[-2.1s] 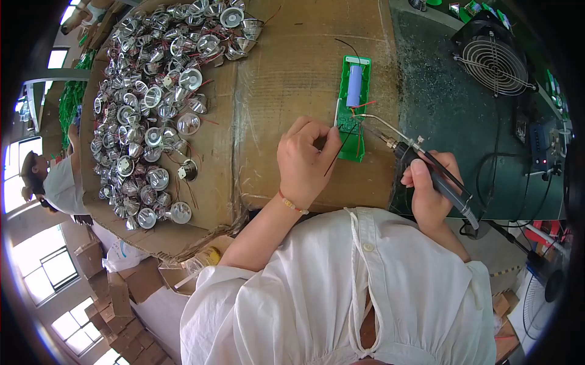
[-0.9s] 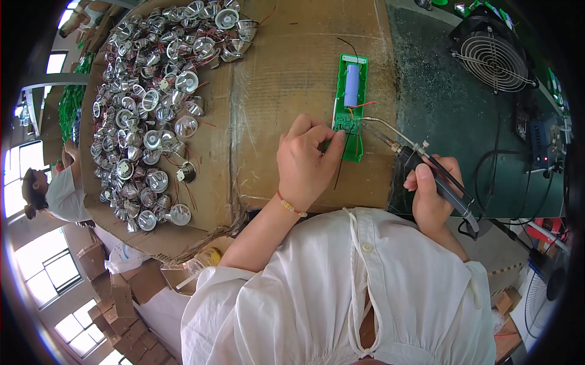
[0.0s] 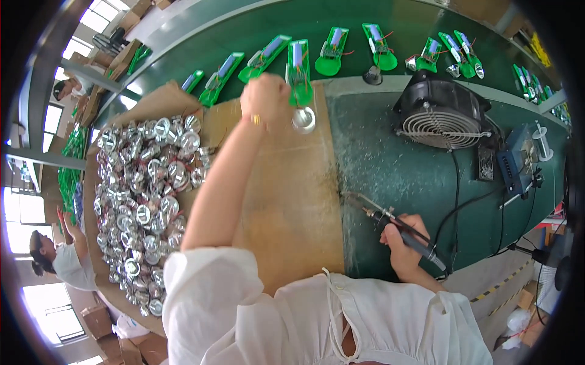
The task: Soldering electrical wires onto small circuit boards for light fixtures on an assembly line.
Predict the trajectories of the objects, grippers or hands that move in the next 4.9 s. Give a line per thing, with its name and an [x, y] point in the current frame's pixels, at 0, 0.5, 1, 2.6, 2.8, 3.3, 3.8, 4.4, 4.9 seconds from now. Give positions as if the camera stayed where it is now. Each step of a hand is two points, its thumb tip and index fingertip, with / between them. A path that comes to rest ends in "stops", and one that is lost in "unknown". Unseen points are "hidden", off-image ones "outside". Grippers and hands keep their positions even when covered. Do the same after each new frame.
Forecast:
soldering iron with solder feed tube: [405, 235] [403, 229] [413, 226] [373, 250] [381, 250] [383, 254] [377, 256] [384, 254] [404, 238]
green housing with battery: [299, 73] [351, 55] stops
green housing with battery: [332, 51] [340, 53] [309, 202] [309, 202] [309, 202] [309, 202] [309, 202] [309, 202] [312, 193]
silver reflector with wires: [303, 120] [334, 76] stops
left hand: [284, 88]/[280, 93] [341, 73]/[317, 50] [224, 136]/[208, 124] [297, 230]/[294, 234] [298, 229]/[295, 233] [298, 227]/[294, 232] [305, 231]/[302, 233] [303, 232]/[299, 236] [304, 220]/[299, 221]
right hand: [388, 225]/[395, 225] [387, 225]/[396, 223] [400, 215]/[404, 214] [355, 241]/[363, 239] [366, 241]/[373, 236] [367, 245]/[375, 242] [361, 247]/[370, 243] [372, 245]/[378, 242] [394, 229]/[399, 229]

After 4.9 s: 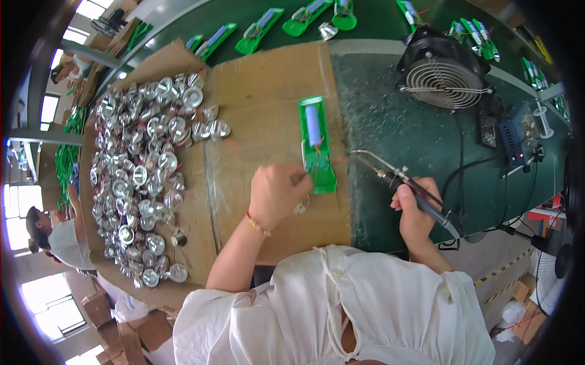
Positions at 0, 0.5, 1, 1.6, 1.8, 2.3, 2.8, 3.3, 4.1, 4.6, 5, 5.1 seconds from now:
soldering iron with solder feed tube: [413, 196] [411, 200] [413, 190] [419, 194] [393, 202] [378, 189] [387, 192] [390, 195] [383, 189] stops
green housing with battery: [316, 145] [403, 21] stops
green housing with battery: [307, 16] [325, 2] [301, 123] [304, 141] stops
silver reflector with wires: [301, 204] [381, 32] stops
silver reflector with wires: hidden hidden [216, 130] [256, 175] hidden hidden hidden hidden hidden hidden hidden hidden
left hand: [307, 176]/[302, 178] outside [300, 146]/[279, 128] [255, 149]/[254, 148] [289, 164]/[286, 163] [297, 158]/[292, 165] [297, 157]/[291, 165] [294, 162]/[294, 160] [299, 163]/[295, 165] [300, 162]/[295, 169] [301, 164]/[295, 171] [301, 170]/[294, 172]
right hand: [402, 185]/[407, 186] [389, 189]/[397, 187] [399, 178]/[404, 179] [403, 180]/[407, 179] [369, 192]/[378, 188] [353, 176]/[361, 177] [370, 179]/[376, 179] [371, 183]/[378, 182] [360, 178]/[369, 179] [371, 181]/[378, 179] [364, 180]/[371, 180] [364, 179]/[372, 180]

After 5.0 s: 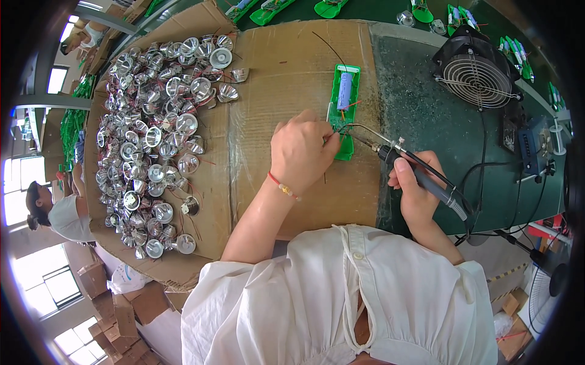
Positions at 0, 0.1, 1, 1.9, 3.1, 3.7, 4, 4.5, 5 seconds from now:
soldering iron with solder feed tube: [417, 172] [417, 171] [422, 171] [433, 181] [438, 182] [408, 209] [409, 208] [421, 211] [409, 210]
green housing with battery: [331, 6] [331, 6] [331, 6] outside [343, 144] stops
silver reflector with wires: hidden hidden hidden hidden [282, 110] hidden hidden hidden [315, 206]
left hand: [335, 136]/[326, 142] [335, 142]/[326, 143] [332, 142]/[333, 132] outside [264, 92]/[265, 87] [329, 168]/[322, 169] [329, 168]/[323, 170] [331, 170]/[326, 169] [327, 165]/[321, 167]
right hand: [400, 159]/[405, 160] [399, 157]/[405, 160] [407, 157]/[410, 157] [412, 167]/[420, 167] [428, 164]/[430, 165] [391, 198]/[399, 195] [391, 193]/[399, 194] [408, 197]/[413, 195] [392, 194]/[400, 193]

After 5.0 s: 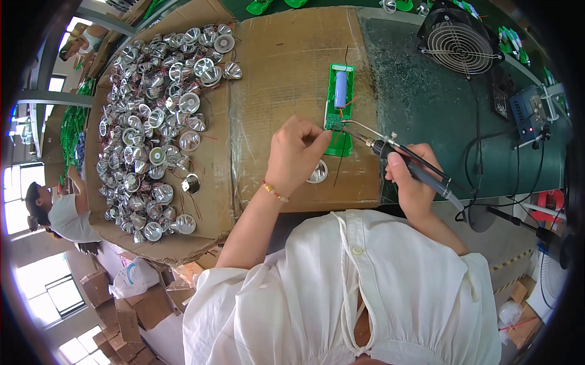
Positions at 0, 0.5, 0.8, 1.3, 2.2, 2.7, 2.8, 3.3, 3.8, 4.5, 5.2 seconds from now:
soldering iron with solder feed tube: [410, 168] [408, 158] [418, 160] [442, 142] [433, 142] [433, 142] [437, 145] [437, 150] [416, 158] [413, 157] [412, 155]
green housing with battery: [339, 109] [339, 109] [339, 109] [340, 104] outside stops
green housing with battery: outside outside outside outside [329, 18] [335, 101] stops
silver reflector with wires: [316, 172] [315, 170] [315, 171] [317, 165] outside stops
left hand: [325, 134]/[319, 137] [326, 131]/[317, 135] [326, 132]/[318, 139] [318, 130]/[313, 131] [328, 50]/[323, 36] [248, 74]/[231, 73] [271, 85]/[260, 82] [306, 108]/[300, 112] [330, 130]/[326, 131] [333, 124]/[327, 129] [331, 125]/[325, 130]
right hand: [392, 152]/[399, 153] [390, 142]/[395, 147] [402, 144]/[407, 147] [433, 126]/[434, 128] [416, 129]/[422, 130] [416, 125]/[420, 128] [419, 127]/[422, 130] [420, 133]/[423, 135] [394, 152]/[403, 147] [391, 148]/[399, 146] [391, 145]/[398, 143]

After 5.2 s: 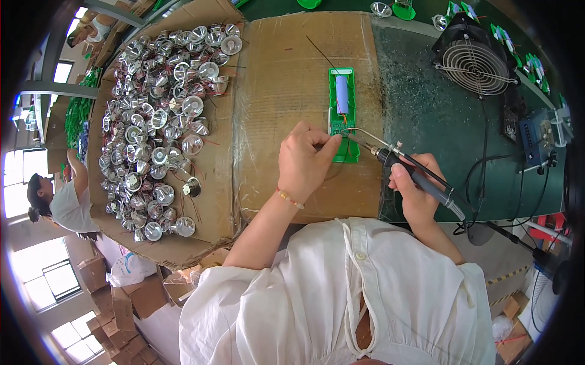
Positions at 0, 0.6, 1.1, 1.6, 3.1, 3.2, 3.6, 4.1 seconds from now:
soldering iron with solder feed tube: [416, 176] [417, 171] [432, 168] [435, 169] [443, 164] [443, 164] [412, 169] [410, 162]
green housing with battery: [343, 115] [343, 115] [340, 113] [365, 8] outside stops
silver reflector with wires: hidden hidden hidden [356, 42] outside stops
silver reflector with wires: hidden hidden hidden hidden [244, 61] [256, 69] [321, 177] [329, 175]
left hand: [336, 137]/[330, 142] [338, 136]/[328, 142] [332, 136]/[325, 140] [346, 20]/[340, 26] [202, 58]/[207, 57] [215, 66]/[220, 64] [329, 132]/[323, 136] [330, 129]/[324, 135]
right hand: [395, 164]/[403, 162] [399, 158]/[406, 156] [415, 156]/[420, 153] [413, 150]/[420, 150] [422, 145]/[427, 145] [423, 144]/[427, 145] [392, 157]/[400, 156] [391, 147]/[398, 150]

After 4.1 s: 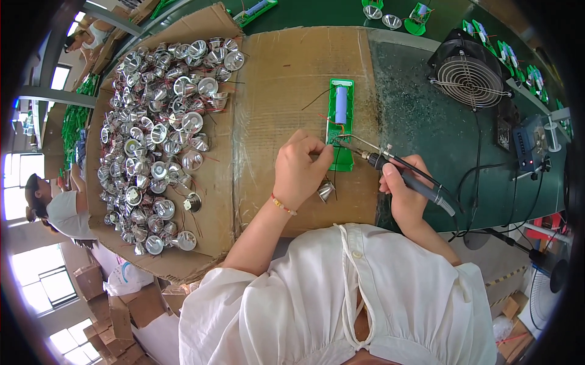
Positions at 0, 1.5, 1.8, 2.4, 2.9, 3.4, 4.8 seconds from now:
soldering iron with solder feed tube: [405, 178] [410, 185] [413, 184] [427, 187] [433, 177] [423, 177] [436, 166]
green housing with battery: [341, 124] [341, 124] [341, 124] [341, 125] [353, 70] outside outside
green housing with battery: [254, 11] [254, 11] [254, 11] [254, 11] [254, 11] [280, 8] [317, 144]
silver reflector with wires: [325, 190] hidden hidden hidden [341, 123] [334, 12] [334, 12]
left hand: [328, 147]/[322, 153] [332, 154]/[329, 156] [332, 152]/[327, 155] [331, 153]/[328, 156] [337, 87]/[334, 94] [275, 25]/[270, 4] [219, 110]/[192, 109]
right hand: [386, 164]/[393, 166] [392, 172]/[399, 173] [396, 171]/[401, 170] [408, 169]/[412, 167] [417, 161]/[422, 162] [407, 163]/[411, 163] [424, 150]/[422, 152]

